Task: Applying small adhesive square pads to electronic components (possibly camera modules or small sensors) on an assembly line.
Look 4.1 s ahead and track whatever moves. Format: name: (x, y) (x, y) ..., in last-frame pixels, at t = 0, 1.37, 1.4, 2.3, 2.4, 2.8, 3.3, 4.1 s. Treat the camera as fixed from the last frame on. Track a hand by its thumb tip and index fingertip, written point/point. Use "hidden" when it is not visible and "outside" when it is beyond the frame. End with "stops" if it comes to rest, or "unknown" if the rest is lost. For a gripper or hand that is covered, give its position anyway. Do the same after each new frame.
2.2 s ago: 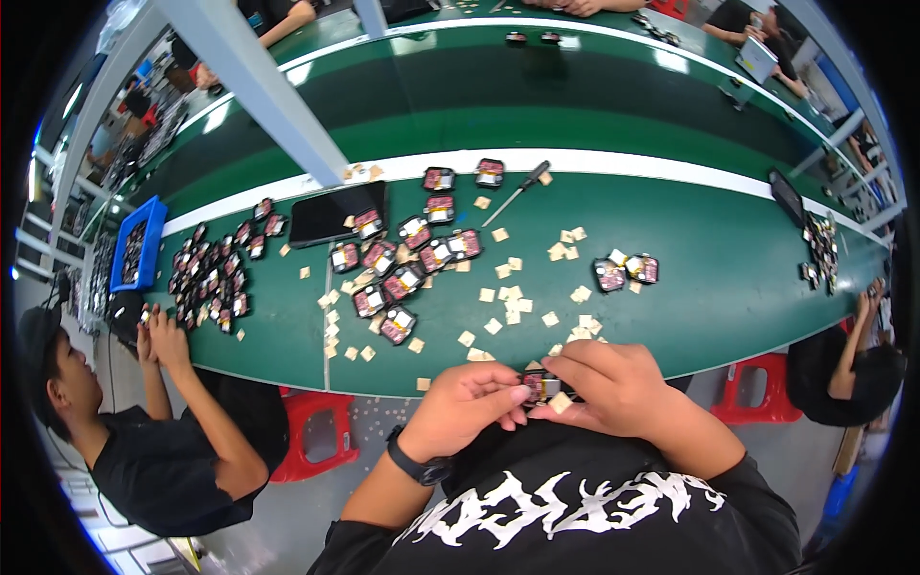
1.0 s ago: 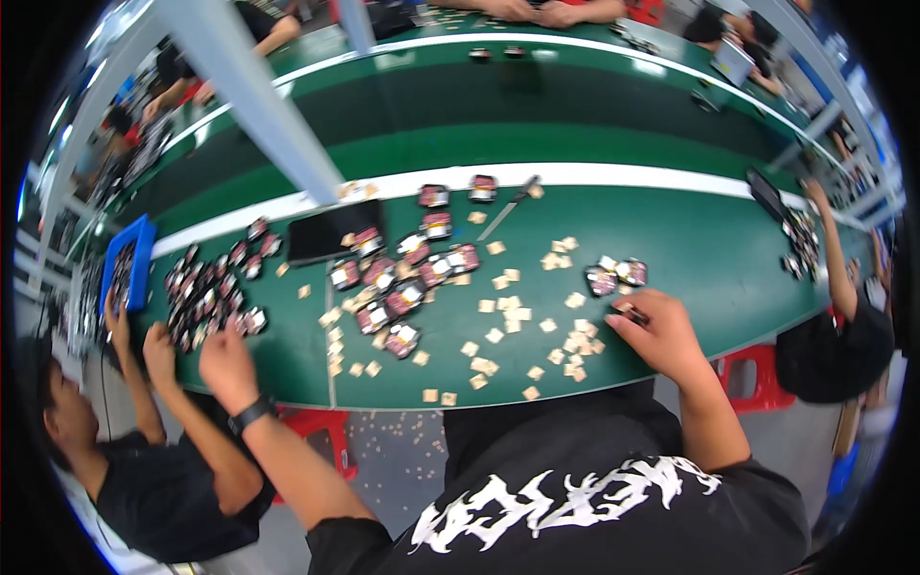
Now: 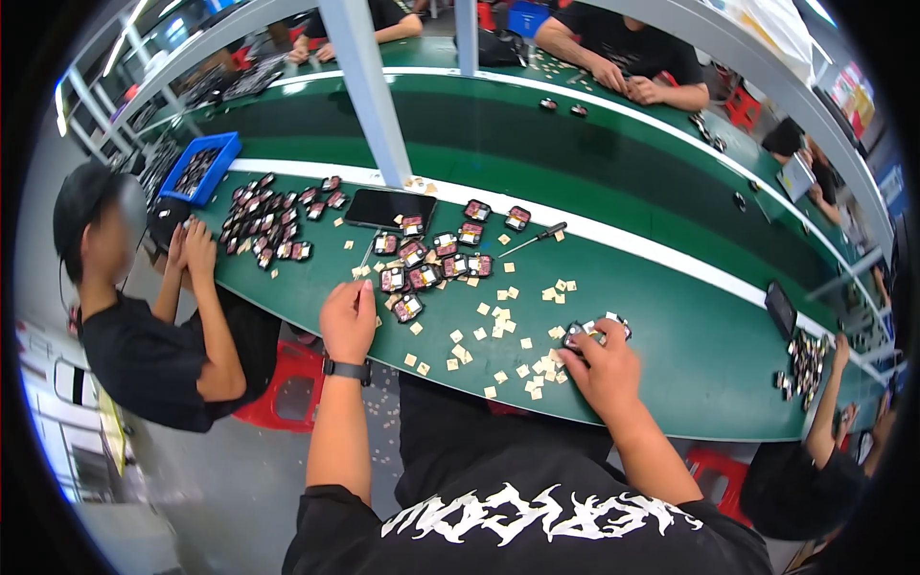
black module with pink circuit board: (575, 338) (512, 395) (513, 395) (502, 384) (514, 380) (536, 379) (533, 381) (522, 379)
left hand: (368, 286)/(366, 289) (519, 408)/(530, 380) (521, 406)/(532, 380) (507, 398)/(512, 380) (514, 394)/(519, 375) (526, 393)/(534, 373) (523, 395)/(531, 371) (519, 395)/(526, 382)
right hand: (569, 354)/(579, 339) (531, 414)/(537, 389) (537, 414)/(542, 389) (533, 404)/(541, 399) (539, 402)/(546, 398) (546, 399)/(553, 401) (541, 399)/(547, 403) (537, 393)/(537, 391)

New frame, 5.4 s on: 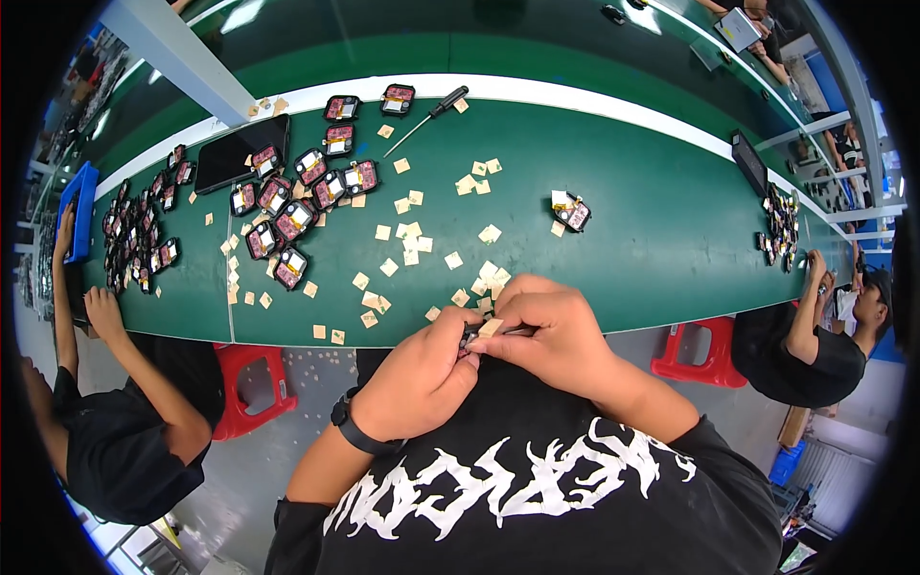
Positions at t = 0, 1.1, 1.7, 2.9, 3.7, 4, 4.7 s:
black module with pink circuit board: (473, 338) (436, 332) (366, 332) (361, 347) (200, 266) (194, 243) (184, 221)
black module with pink circuit board: (571, 211) (571, 211) (575, 212) (579, 217) (571, 216) (568, 232) (460, 287)
metal tweezers: (515, 332) (599, 238) (592, 224) (592, 229) hidden hidden hidden
left hand: (470, 356)/(474, 325) (437, 322)/(448, 332) (370, 323)/(384, 326) (366, 338)/(381, 331) (208, 270)/(202, 254) (195, 246)/(193, 244) (451, 285)/(452, 242)
right hand: (485, 341)/(488, 335) (573, 241)/(601, 194) (566, 228)/(588, 188) (565, 224)/(587, 199) (559, 231)/(583, 205) (550, 246)/(575, 214) (529, 268)/(535, 268)

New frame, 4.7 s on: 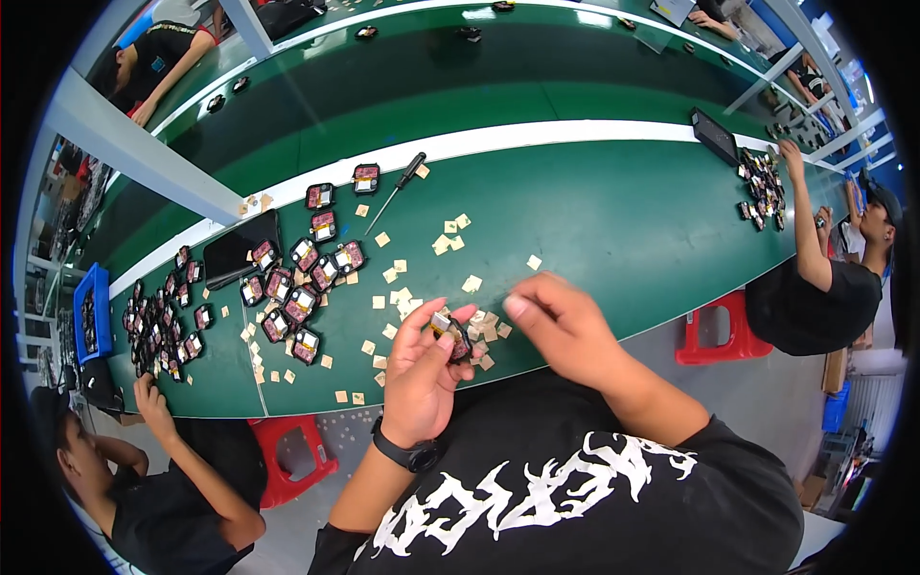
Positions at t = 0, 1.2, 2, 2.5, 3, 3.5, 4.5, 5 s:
black module with pink circuit board: (451, 336) (471, 338) (482, 344) (474, 340) (477, 342) (477, 340) (469, 344) (467, 339)
left hand: (444, 336)/(438, 298) (472, 345)/(454, 338) (486, 355)/(467, 324) (476, 351)/(474, 313) (475, 355)/(472, 306) (473, 354)/(473, 302) (467, 357)/(459, 306) (474, 351)/(471, 320)
right hand: (505, 308)/(515, 305) (488, 339)/(514, 336) (489, 336)/(490, 329) (498, 348)/(496, 334) (492, 347)/(499, 344) (494, 347)/(491, 345) (479, 333)/(489, 332) (476, 335)/(481, 340)

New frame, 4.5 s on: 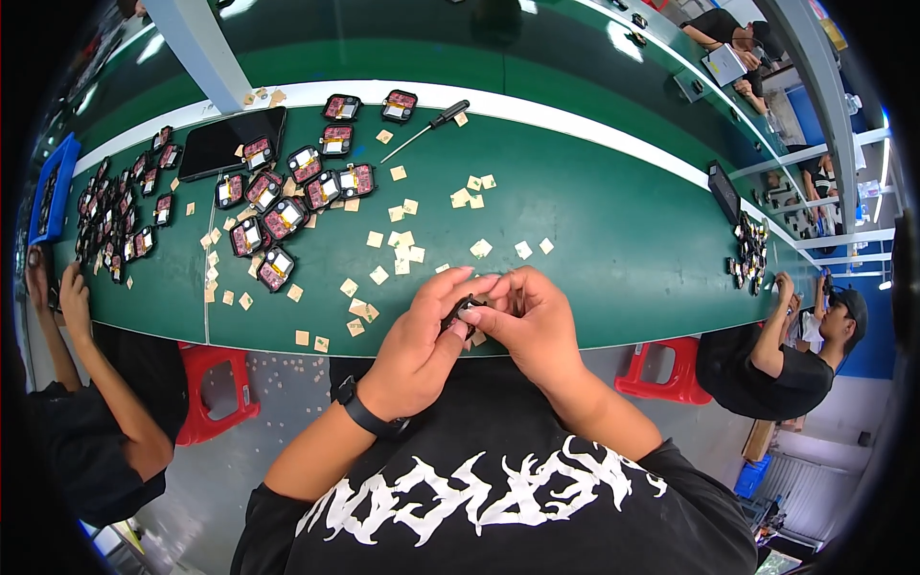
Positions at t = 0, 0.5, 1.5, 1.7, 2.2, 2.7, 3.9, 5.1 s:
black module with pink circuit board: (464, 312) (462, 306) (481, 319) (491, 321) (224, 278) hidden hidden (175, 244)
bunch of black and pink modules: hidden hidden hidden hidden hidden hidden (742, 250) (601, 191)
metal tweezers: hidden hidden hidden hidden hidden hidden (414, 300) (399, 340)
left hand: (459, 325)/(467, 268) (466, 321)/(468, 287) (451, 345)/(472, 289) (454, 349)/(483, 291) (235, 290)/(228, 276) (224, 244)/(203, 210) (435, 317)/(445, 337) (408, 336)/(421, 348)
right hand: (475, 302)/(484, 305) (473, 304)/(474, 311) (546, 306)/(541, 332) (535, 312)/(535, 332) (501, 283)/(499, 279) (539, 280)/(537, 274) (726, 229)/(737, 228) (558, 203)/(584, 176)

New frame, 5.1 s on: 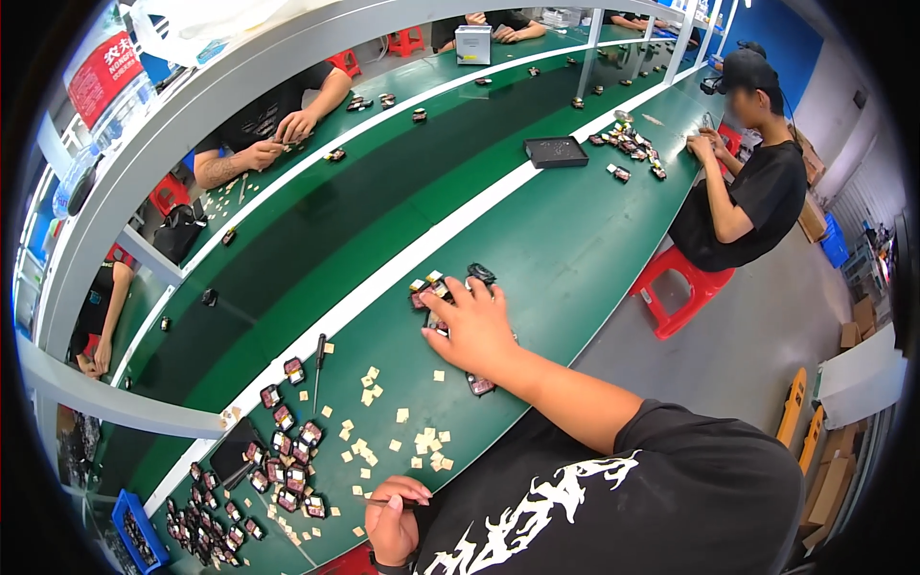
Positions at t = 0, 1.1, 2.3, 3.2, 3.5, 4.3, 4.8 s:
black module with pink circuit board: (482, 275) (467, 274) (409, 454) (403, 458) (406, 460) (420, 460) (423, 461)
black module with pink circuit board: (480, 384) (461, 393) stops
bunch of black and pink modules: (443, 299) (452, 318) stops
metal tweezers: (394, 502) (381, 474) hidden (428, 448) (430, 449) (444, 452) (447, 439)
left hand: (394, 498)/(413, 496) (372, 466)/(403, 455) (419, 462)/(388, 419) (426, 459)/(387, 443) (428, 463)/(392, 448) (435, 472)/(403, 443) (424, 467)/(397, 437)
right hand: (431, 331)/(429, 297) (469, 278)/(465, 257) (421, 444)/(397, 418) (429, 454)/(444, 459) (433, 454)/(449, 457) (442, 463)/(450, 455) (442, 451)/(448, 444)

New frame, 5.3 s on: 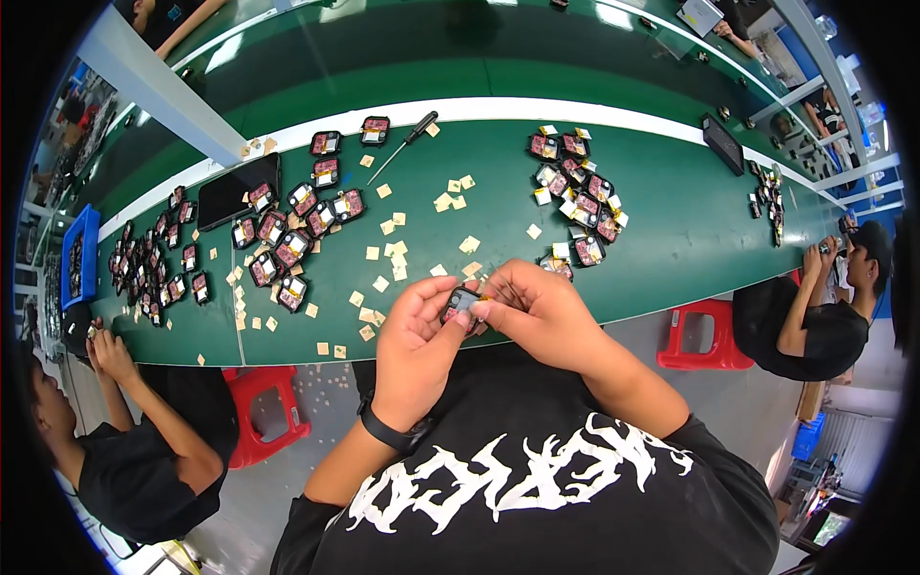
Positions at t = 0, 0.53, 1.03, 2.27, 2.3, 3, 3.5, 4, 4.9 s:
black module with pink circuit board: (463, 308) (463, 312) (467, 310) (469, 317) (469, 317) (463, 338) (252, 292) (243, 290) (223, 285)
black module with pink circuit board: (555, 267) (555, 267) (555, 267) (555, 267) (555, 267) (555, 267) (556, 269) (545, 279) (466, 315)
metal tweezers: (499, 299) (504, 315) (507, 305) (505, 289) (505, 289) (515, 310) hidden hidden hidden
left hand: (462, 315)/(456, 279) (462, 318)/(464, 285) (467, 319)/(467, 293) (472, 331)/(477, 301) (471, 333)/(476, 304) (447, 364)/(471, 308) (247, 296)/(240, 284) (263, 271)/(239, 251) (470, 313)/(473, 300)
right hand: (478, 310)/(484, 302) (494, 326)/(492, 308) (488, 316)/(482, 306) (487, 310)/(485, 315) (486, 310)/(485, 316) (488, 335)/(483, 323) (562, 291)/(580, 256) (542, 295)/(566, 272) (518, 302)/(532, 310)

